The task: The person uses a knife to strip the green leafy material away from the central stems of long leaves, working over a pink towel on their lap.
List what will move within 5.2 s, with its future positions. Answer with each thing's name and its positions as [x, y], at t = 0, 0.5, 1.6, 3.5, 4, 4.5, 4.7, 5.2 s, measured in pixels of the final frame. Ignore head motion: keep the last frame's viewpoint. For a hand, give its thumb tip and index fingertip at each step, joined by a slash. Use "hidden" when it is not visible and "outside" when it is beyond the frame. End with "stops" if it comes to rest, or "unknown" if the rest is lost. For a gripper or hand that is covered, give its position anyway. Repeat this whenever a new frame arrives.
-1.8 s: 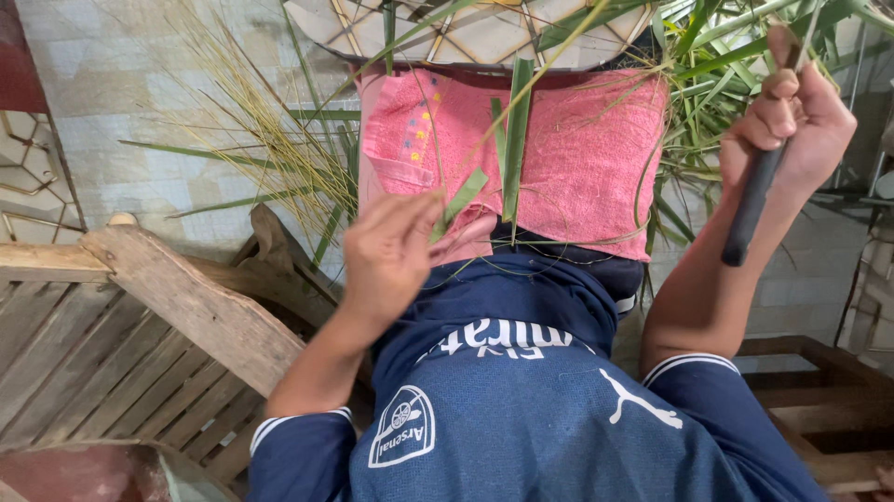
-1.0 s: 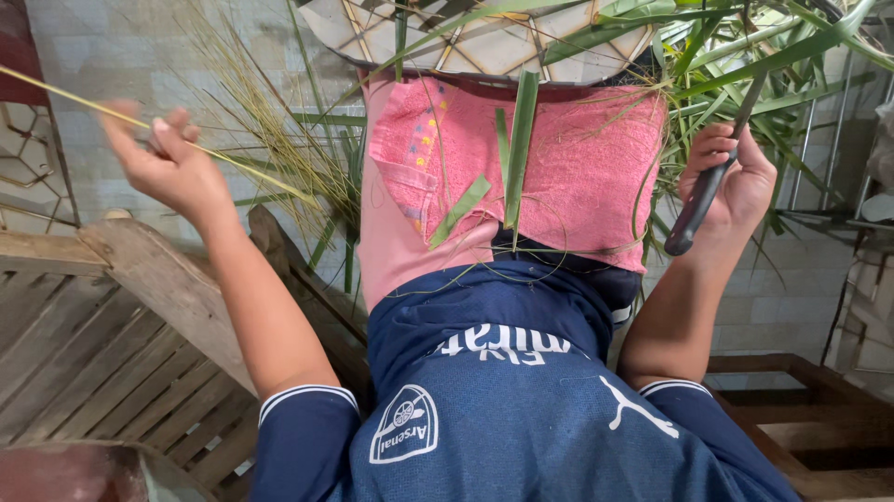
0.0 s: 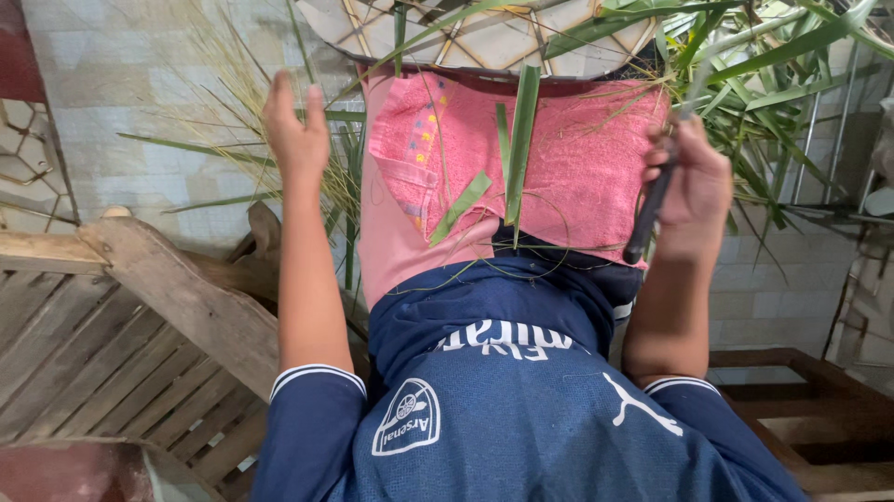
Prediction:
black-handled knife: [668, 156] [531, 166] [641, 98] [505, 226] [526, 235] [580, 8] outside [623, 70]
palm frond with leaflets: hidden hidden outside hidden hidden [310, 12] stops
long palm leaflet with central stem: hidden hidden [631, 7] [638, 64] [667, 62] outside outside outside
left hand: [312, 88]/[283, 75] [477, 146]/[479, 139] outside unknown
right hand: [675, 126]/[674, 118] [508, 145]/[516, 147] [612, 66]/[608, 49] [494, 187]/[503, 193] [516, 201]/[521, 199] [553, 17]/[570, 24] [522, 3]/outside outside/[619, 12]

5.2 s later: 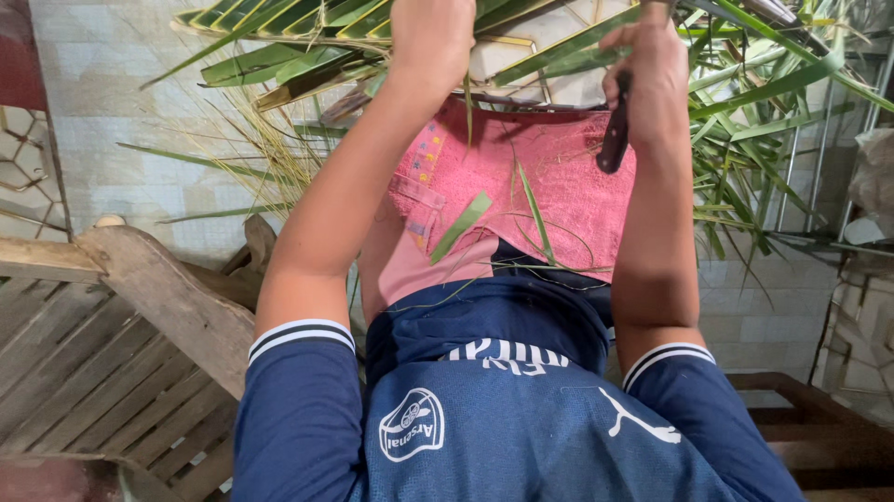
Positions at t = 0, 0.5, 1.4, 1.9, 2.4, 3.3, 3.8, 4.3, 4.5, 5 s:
black-handled knife: [624, 98] [648, 182] [563, 230] [570, 230] [573, 231] [576, 233] [581, 258] [587, 296] [587, 291] [597, 298]
palm frond with leaflets: [321, 31] [336, 55] stops
long palm leaflet with central stem: [754, 28] [745, 93] [638, 104] [639, 109] [631, 108] [645, 123] [652, 138] [641, 126] [652, 140] [653, 144]
left hand: [453, 37]/[462, 33] outside/[397, 22] [526, 177]/[528, 168] [524, 188]/[535, 177] [553, 187]/[547, 208] [559, 208]/[579, 205] [553, 251]/[584, 196] [622, 235]/[623, 154] [608, 237]/[630, 159] [604, 245]/[632, 159]
right hand: [654, 18]/[620, 44] [682, 137]/[654, 146] [565, 216]/[558, 149] [569, 216]/[561, 153] [576, 219]/[564, 157] [577, 251]/[584, 169] [576, 281]/[612, 171] [591, 329]/[596, 201] [590, 331]/[563, 246] [599, 335]/[564, 261]

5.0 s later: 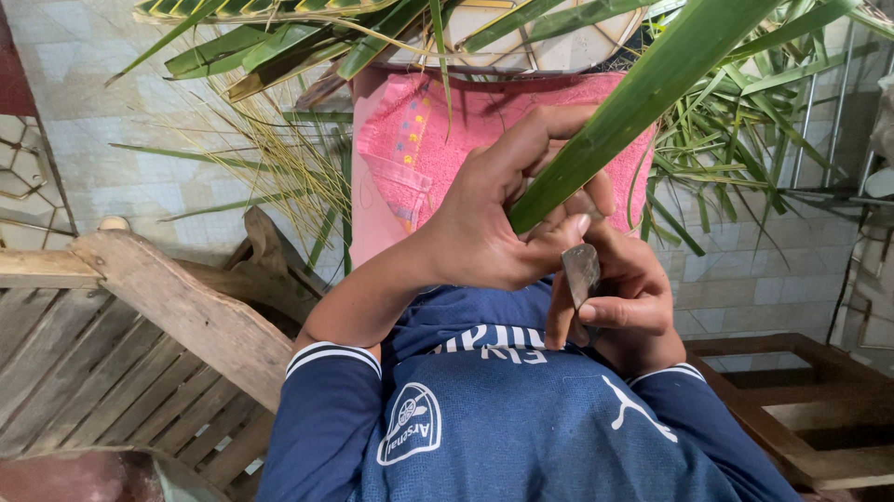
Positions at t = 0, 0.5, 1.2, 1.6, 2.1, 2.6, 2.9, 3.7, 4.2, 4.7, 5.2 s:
black-handled knife: [581, 276] [576, 272] [605, 257] [591, 237] [577, 206] [566, 208] [574, 199] [571, 191] [598, 162] [580, 158] [646, 148]
long palm leaflet with central stem: [631, 105] [625, 109] [615, 107] [626, 82] [643, 88] [602, 73] [626, 84] [571, 86] [576, 104] [579, 104] [591, 128]
left hand: [584, 219]/[608, 124] [604, 216]/[610, 118] [601, 189]/[618, 122] [558, 168]/[571, 153] [545, 175]/[554, 175] [507, 179]/[523, 169] [521, 181]/[538, 176] [516, 181]/[506, 198] [497, 199]/[491, 216] [495, 220]/[505, 158] [477, 254]/[480, 180]
right hand: [584, 315]/[545, 238] [578, 311]/[572, 174] [600, 314]/[582, 204] [591, 232]/[584, 132] [570, 197]/[584, 108] [559, 183]/[540, 121] [570, 184]/[560, 114] [561, 157]/[568, 88] [586, 136]/[579, 80] [578, 146]/[603, 90] [654, 124]/[680, 76]

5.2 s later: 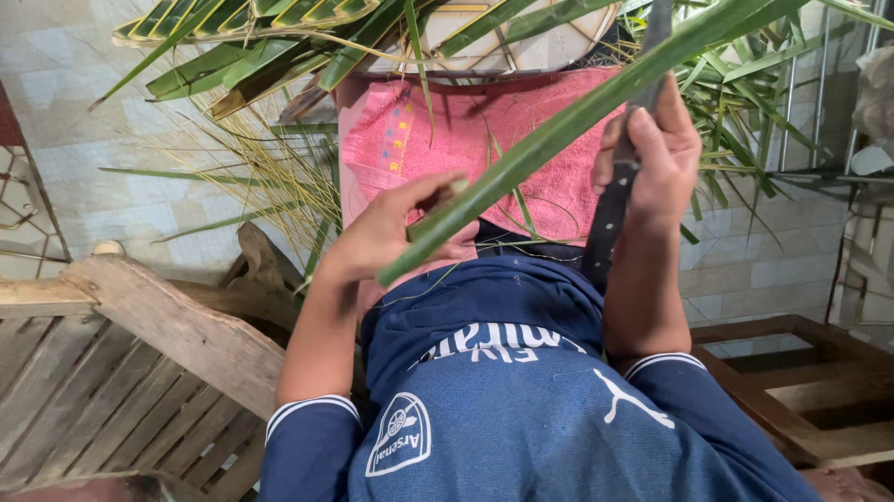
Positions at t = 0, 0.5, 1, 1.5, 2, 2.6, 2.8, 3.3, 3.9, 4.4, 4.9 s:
black-handled knife: [629, 139] [545, 167] [606, 146] [726, 127] [720, 146] [450, 163] [497, 168] [713, 173] [757, 95] [543, 219] [571, 191]
long palm leaflet with central stem: [573, 123] [539, 125] [533, 119] [479, 132] [448, 129] [414, 150] [362, 134] [521, 139] [557, 139] [580, 134] [577, 134]
left hand: [468, 254]/[466, 180] [520, 184]/[493, 112] [433, 148]/[447, 173] [379, 151]/[402, 193] [428, 128]/[444, 174] [369, 134]/[412, 170] [368, 152]/[382, 124] [482, 168]/[485, 160] [454, 213]/[454, 215] [486, 191]/[504, 195] [472, 209]/[490, 199]
right hand: [635, 116]/[656, 66] [539, 152]/[556, 106] [608, 119]/[613, 86] [747, 94]/[766, 58] [693, 125]/[705, 99] [430, 187]/[424, 167] [470, 180]/[476, 170] [721, 116]/[729, 112] [820, 14]/[803, 13] [545, 199]/[539, 134] [564, 184]/[564, 123]

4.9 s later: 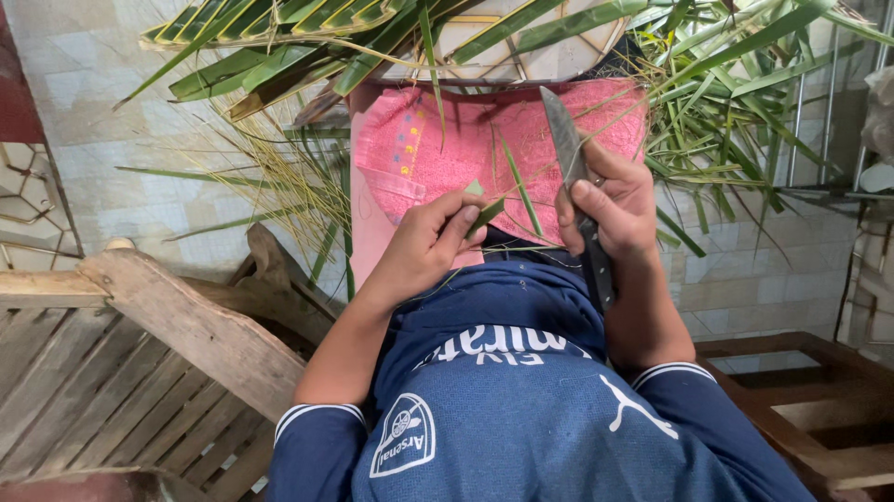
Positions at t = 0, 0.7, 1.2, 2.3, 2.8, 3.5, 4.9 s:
black-handled knife: [580, 195] [586, 186] [585, 188] [547, 202] [558, 192] [554, 198] [567, 201]
long palm leaflet with central stem: [587, 139] [571, 140] [573, 133] [557, 130] [558, 131] [560, 133] [573, 137]
left hand: [482, 212]/[500, 202] [463, 219]/[486, 212] [443, 220]/[465, 216] [490, 202]/[502, 187] [480, 211]/[484, 181] [494, 212]/[495, 188] [500, 203]/[501, 191]
right hand: [573, 188]/[574, 129] [581, 177]/[585, 118] [584, 178]/[587, 116] [546, 193]/[543, 137] [554, 184]/[554, 126] [549, 194]/[544, 134] [566, 195]/[560, 133]

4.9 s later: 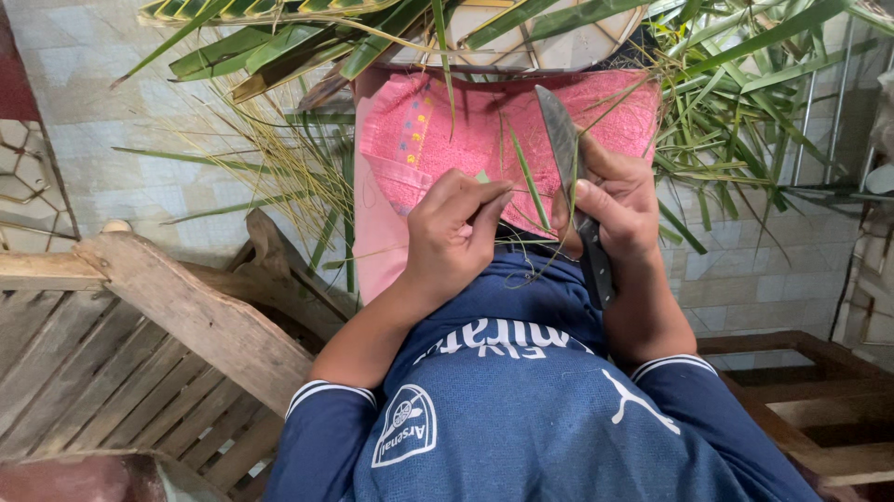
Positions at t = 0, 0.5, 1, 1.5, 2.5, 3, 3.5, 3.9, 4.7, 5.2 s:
black-handled knife: [577, 195] [625, 173] [696, 144] [582, 164] [710, 177] [571, 192] [575, 199] [575, 201] [595, 191] [571, 195]
long palm leaflet with central stem: [587, 130] [593, 138] [580, 139] [577, 139] [529, 96] [578, 118] [580, 114] [581, 119] [566, 134] [569, 122]
left hand: [509, 196]/[510, 184] [459, 207]/[464, 198] [444, 202]/[446, 195] [512, 185]/[517, 168] [472, 164]/[477, 159] [515, 176]/[522, 164] [526, 173]/[515, 171] [522, 179]/[511, 179] [448, 228]/[443, 223] [479, 196]/[490, 193]
right hand: [575, 190]/[573, 125] [623, 165]/[635, 94] [699, 136]/[725, 74] [565, 168]/[551, 143] [774, 133]/[721, 153] [569, 178]/[554, 116] [573, 179]/[558, 111] [570, 179]/[558, 124] [590, 161]/[585, 108] [565, 175]/[555, 122]

